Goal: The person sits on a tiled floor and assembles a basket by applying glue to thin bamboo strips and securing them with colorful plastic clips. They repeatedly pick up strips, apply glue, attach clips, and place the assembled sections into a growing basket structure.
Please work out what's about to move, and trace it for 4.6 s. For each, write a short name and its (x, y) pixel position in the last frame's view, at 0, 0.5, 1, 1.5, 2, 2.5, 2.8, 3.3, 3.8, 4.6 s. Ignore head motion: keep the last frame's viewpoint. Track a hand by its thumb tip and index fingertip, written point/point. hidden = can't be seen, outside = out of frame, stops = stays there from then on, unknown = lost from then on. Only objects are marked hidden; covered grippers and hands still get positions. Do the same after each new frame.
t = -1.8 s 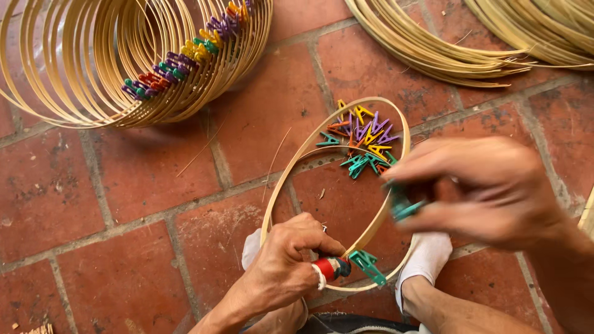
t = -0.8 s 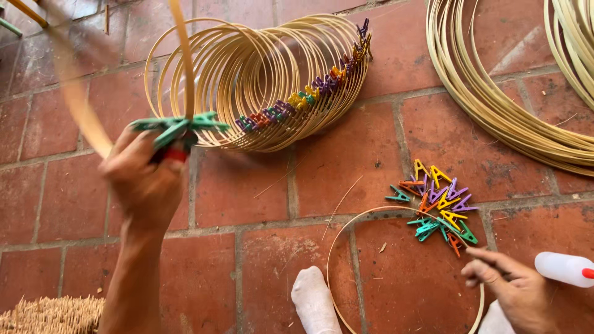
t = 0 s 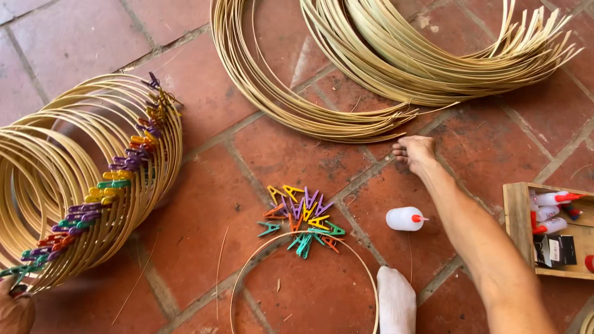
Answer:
bamboo hoop: (14, 223) outside stops
thin bamboo strip: (274, 109) (272, 114) (248, 318) outside outside outside outside outside outside outside
left hand: (39, 278)/(29, 279) (81, 311)/(64, 317) (174, 238)/(182, 229) (160, 266)/(157, 254) (161, 263)/(158, 251) (176, 261)/(172, 250) (183, 261)/(178, 246) (253, 259)/(257, 248) (317, 256)/(319, 252) (278, 219)/(287, 211)
right hand: (400, 136)/(398, 137) (431, 105)/(449, 97) (434, 244)/(439, 225) (353, 253)/(348, 231) (366, 232)/(362, 213) (364, 234)/(359, 218) (355, 246)/(346, 235) (339, 249)/(327, 241) (335, 259)/(333, 254) (340, 234)/(339, 230)

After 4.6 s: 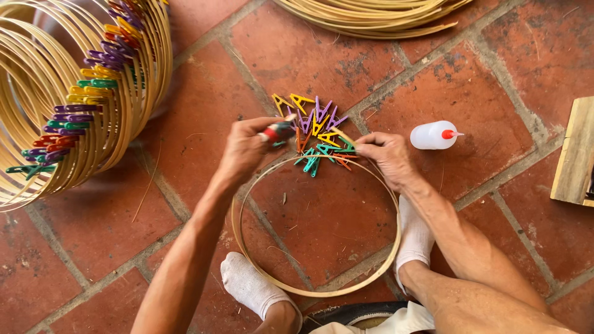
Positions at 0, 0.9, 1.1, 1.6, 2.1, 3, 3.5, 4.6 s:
thin bamboo strip: (316, 294) (275, 209) (293, 175) (250, 114) (198, 152) (228, 150) stops
white glue bottle with red nozzle: (433, 135) (433, 135) (433, 135) (433, 135) (436, 125) (344, 205) (352, 210) (428, 121)
left hand: (283, 131)/(294, 123) (304, 310)/(322, 268) (310, 294)/(315, 251) (269, 214)/(274, 211) (250, 256)/(246, 238) (278, 247)/(261, 206) (286, 243)/(268, 202) (257, 254)/(245, 222)
right hand: (354, 152)/(353, 147) (350, 270)/(323, 230) (334, 266)/(309, 235) (276, 209)/(227, 192) (422, 142)/(457, 123) (353, 224)/(330, 181) (370, 227)/(332, 186) (418, 146)/(434, 137)

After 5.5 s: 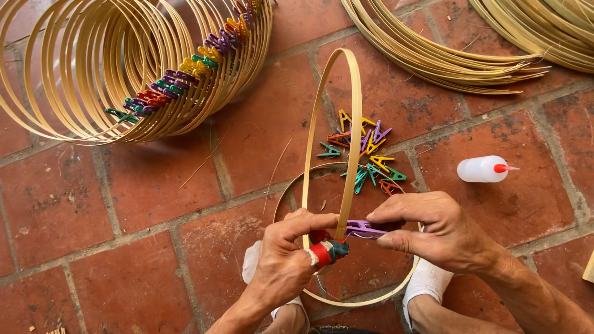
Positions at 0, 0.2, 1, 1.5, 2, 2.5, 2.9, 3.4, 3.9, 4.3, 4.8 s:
thin bamboo strip: (334, 148) (331, 152) (341, 140) (346, 165) (335, 166) outside outside (53, 72) (91, 79) (98, 79) (121, 86)
purple plastic clip: (366, 229) (363, 239) (356, 248) (376, 262) (375, 265) (74, 168) (95, 111) (122, 118) (161, 113) (177, 108) (167, 105)
purple plastic clip: (381, 133) (381, 133) (378, 137) (387, 189) (313, 230) outside hidden hidden hidden hidden (159, 101)
stack of clipped bamboo hoops: (144, 65) (144, 65) (144, 65) (144, 65) (144, 65) (144, 65) (144, 65) (144, 65) (164, 58) stops
left hand: (341, 253)/(342, 221) (341, 255)/(341, 222) (330, 266)/(327, 248) (351, 270)/(352, 255) (347, 262)/(345, 247) (50, 200)/(56, 190) (95, 108)/(97, 120) (133, 130)/(135, 123) (174, 130)/(174, 124) (186, 126)/(184, 119) (176, 159)/(175, 151)
right hand: (385, 244)/(372, 222) (384, 250)/(372, 229) (384, 129)/(387, 130) (412, 188)/(407, 159) (339, 251)/(309, 189) (471, 186)/(468, 177) (427, 203)/(422, 192) (266, 155)/(274, 148) (244, 81)/(255, 69) (292, 68)/(294, 62) (508, 85)/(504, 91)

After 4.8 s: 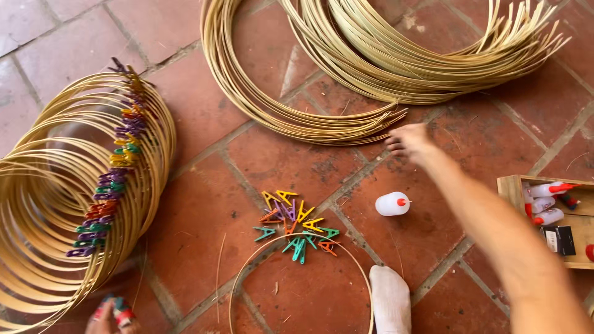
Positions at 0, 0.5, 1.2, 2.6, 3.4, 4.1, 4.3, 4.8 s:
thin bamboo strip: hidden (266, 118) (244, 323) outside outside outside outside outside
left hand: (112, 292)/(108, 283) (213, 295)/(209, 283) (201, 235)/(204, 228) (203, 295)/(199, 284) (240, 283)/(245, 271) (300, 285)/(302, 271) (285, 259)/(290, 247) outside/(298, 325)
right hand: (388, 126)/(388, 131) (372, 126)/(374, 126) (391, 241)/(382, 231) (340, 244)/(336, 232) (323, 254)/(321, 250) (323, 279)/(317, 273) (318, 259)/(313, 254) (344, 318)/(323, 295)

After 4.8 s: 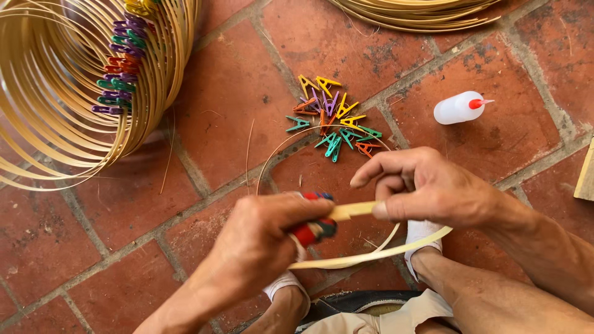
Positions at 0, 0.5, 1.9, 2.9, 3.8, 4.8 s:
thin bamboo strip: (357, 259) (319, 199) (268, 134) (272, 150) (248, 168) (268, 162)
yellow plastic clip: (346, 107) (346, 107) (346, 107) (346, 107) (346, 107) (325, 228)
white glue bottle with red nozzle: (459, 109) (459, 109) (434, 126) (415, 211) (444, 104) (445, 104)
left hand: (312, 228)/(330, 205) (323, 272)/(341, 232) (305, 237)/(296, 203) (322, 243)/(312, 204) (268, 254)/(262, 219) (301, 263)/(294, 231)
right hand: (380, 212)/(358, 188) (369, 246)/(348, 208) (432, 141)/(458, 104) (427, 229)/(391, 187) (435, 118)/(459, 101) (351, 235)/(332, 212)

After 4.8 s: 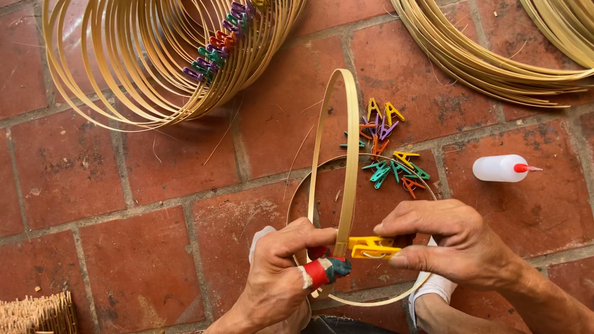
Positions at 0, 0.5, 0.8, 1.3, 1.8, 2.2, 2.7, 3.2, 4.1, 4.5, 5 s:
thin bamboo strip: (336, 167) (343, 154) (351, 150) (324, 166) (348, 185) (261, 153) (68, 54) (167, 32) (122, 43) stops
thin bamboo strip: hidden hidden hidden hidden hidden hidden hidden hidden (401, 36) (392, 40) (317, 199)
yellow plastic clip: (373, 247) (366, 251) (351, 254) (359, 256) (387, 280) (306, 245) (188, 93) (175, 96) (183, 83) stops
yellow plastic clip: (393, 112) (393, 112) (392, 113) (433, 115) (331, 247) (253, 217) (177, 87) (162, 90) (172, 76) stops
left hand: (341, 273)/(342, 240) (336, 272)/(336, 240) (315, 277)/(316, 248) (341, 278)/(341, 259) (359, 285)/(357, 267) (291, 250)/(293, 230) (179, 98)/(178, 100) (159, 118)/(159, 108) (284, 158)/(288, 149) (325, 153)/(331, 154) (290, 108)/(304, 111)
right hand: (399, 262)/(384, 234) (407, 220)/(391, 191) (407, 124)/(393, 120) (435, 115)/(436, 115) (337, 260)/(336, 237) (443, 212)/(466, 154) (575, 123)/(566, 125) (518, 105)/(514, 111) (543, 87)/(542, 90) (535, 102)/(525, 105) (509, 180)/(495, 175)

